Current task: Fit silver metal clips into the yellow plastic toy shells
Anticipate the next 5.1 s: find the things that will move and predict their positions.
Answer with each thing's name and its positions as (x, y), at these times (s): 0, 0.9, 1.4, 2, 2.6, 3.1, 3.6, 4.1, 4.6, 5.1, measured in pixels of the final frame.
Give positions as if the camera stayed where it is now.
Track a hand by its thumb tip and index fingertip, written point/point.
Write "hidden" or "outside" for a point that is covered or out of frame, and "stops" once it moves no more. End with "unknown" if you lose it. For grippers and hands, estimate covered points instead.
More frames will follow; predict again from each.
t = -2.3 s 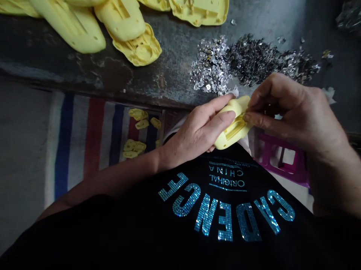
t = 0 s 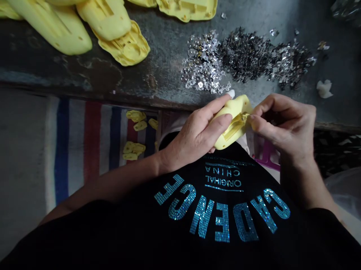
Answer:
yellow plastic toy shell: (232, 122) (232, 123) (235, 122) (232, 123) (255, 122) (236, 118) (202, 100) (213, 101) (215, 104) (222, 110)
small silver metal clip: hidden hidden hidden hidden hidden hidden hidden (259, 97) (250, 100) (241, 110)
left hand: (236, 113)/(235, 96) (233, 114)/(236, 98) (240, 117)/(238, 98) (234, 112)/(236, 98) (258, 151)/(257, 107) (236, 131)/(235, 120) (198, 99)/(189, 101) (212, 97)/(199, 98) (217, 101)/(201, 103) (221, 105)/(208, 110)

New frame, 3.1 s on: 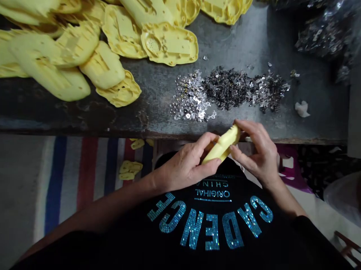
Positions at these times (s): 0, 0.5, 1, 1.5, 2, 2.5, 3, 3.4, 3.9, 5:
yellow plastic toy shell: (222, 146) (190, 132) (199, 133) (201, 136) (208, 141) (212, 147) (212, 147) (218, 140) (248, 160) hidden
yellow plastic toy shell: (102, 65) (102, 65) (102, 65) (102, 65) (102, 65) (102, 65) (102, 65) (102, 65) (102, 65) (124, 75)
small silver metal clip: hidden hidden (245, 121) (237, 124) (225, 140) (218, 142) (218, 142) hidden hidden hidden
left hand: (222, 159)/(223, 147) (186, 132)/(178, 133) (197, 131)/(187, 131) (202, 134)/(188, 135) (207, 137)/(196, 141) (211, 141)/(202, 146) (212, 141)/(204, 146) (218, 147)/(204, 152) (241, 208)/(243, 149) (104, 170)/(96, 164)
right hand: (233, 144)/(237, 121) (232, 112)/(231, 112) (245, 126)/(244, 126) (238, 126)/(233, 120) (229, 143)/(224, 141) (227, 148)/(220, 148) (228, 150)/(221, 148) (225, 147)/(227, 119) (245, 154)/(259, 121) (129, 86)/(123, 81)

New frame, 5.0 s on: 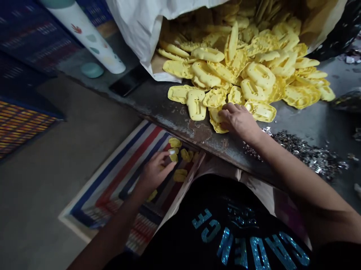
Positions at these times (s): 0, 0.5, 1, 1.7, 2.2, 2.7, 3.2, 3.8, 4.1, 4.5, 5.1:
yellow plastic toy shell: (225, 116) (240, 157) (277, 176) (279, 180) (281, 182) (281, 185) (283, 189) stops
small silver metal clip: hidden hidden (313, 175) (306, 181) (304, 185) (293, 183) (295, 185) (294, 187) stops
right hand: (223, 121)/(220, 117) (262, 164)/(247, 157) (315, 177)/(316, 177) (311, 185)/(311, 185) (304, 189)/(302, 187) (296, 192)/(291, 188) (296, 197)/(289, 189) (296, 198)/(292, 188) (296, 198)/(291, 187) (297, 196)/(293, 188) (298, 195)/(293, 187)

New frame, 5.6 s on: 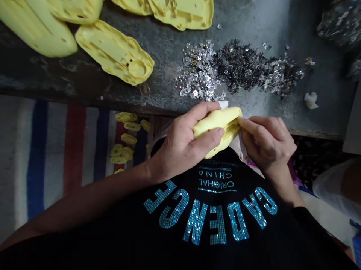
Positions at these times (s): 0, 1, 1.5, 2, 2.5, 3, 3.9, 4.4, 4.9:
yellow plastic toy shell: (219, 131) (219, 127) (218, 126) (220, 112) (208, 108) (202, 114) (213, 121) (217, 123) (219, 124)
small silver metal clip: (238, 119) (240, 117) hidden hidden hidden (238, 111) (248, 111) (245, 110) (242, 114)
left hand: (226, 130)/(225, 110) (223, 128)/(219, 106) (216, 128)/(226, 109) (211, 116)/(222, 101) (206, 110)/(213, 92) (206, 101)/(200, 91) (215, 115)/(210, 99) (221, 119)/(219, 103) (226, 117)/(223, 103)
right hand: (243, 129)/(236, 121) (246, 130)/(241, 125) (225, 118)/(230, 120) (227, 104)/(228, 109) (250, 118)/(247, 120) (244, 114)/(245, 115) (251, 114)/(249, 114) (245, 119)/(243, 116) (244, 123)/(236, 120)

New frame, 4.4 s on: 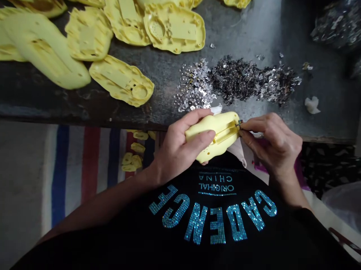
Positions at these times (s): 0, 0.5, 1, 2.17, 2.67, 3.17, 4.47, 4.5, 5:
yellow plastic toy shell: (214, 137) (215, 138) (215, 137) (238, 138) (233, 146) (250, 142) (182, 126) (183, 126) (202, 135)
right hand: (242, 131)/(238, 130) (240, 135)/(231, 133) (243, 138)/(235, 132) (249, 128)/(253, 122) (259, 131)/(266, 124) (268, 130)/(274, 111) (227, 124)/(223, 124) (228, 126)/(224, 125) (232, 138)/(229, 133)

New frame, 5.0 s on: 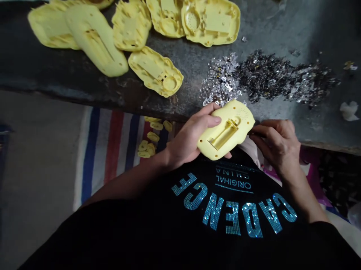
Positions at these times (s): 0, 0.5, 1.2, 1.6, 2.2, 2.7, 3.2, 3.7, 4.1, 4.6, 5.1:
yellow plastic toy shell: (226, 130) (231, 135) (238, 141) (239, 142) (247, 140) (274, 149) (275, 152) (257, 140) (212, 119) (216, 117) (217, 119)
left hand: (224, 119)/(224, 116) (232, 120)/(231, 123) (244, 125)/(237, 129) (243, 123)/(240, 129) (250, 133)/(246, 137) (267, 188)/(280, 137) (269, 186)/(278, 152) (243, 169)/(254, 136) (197, 123)/(207, 95) (194, 106)/(215, 97) (201, 116)/(215, 100)

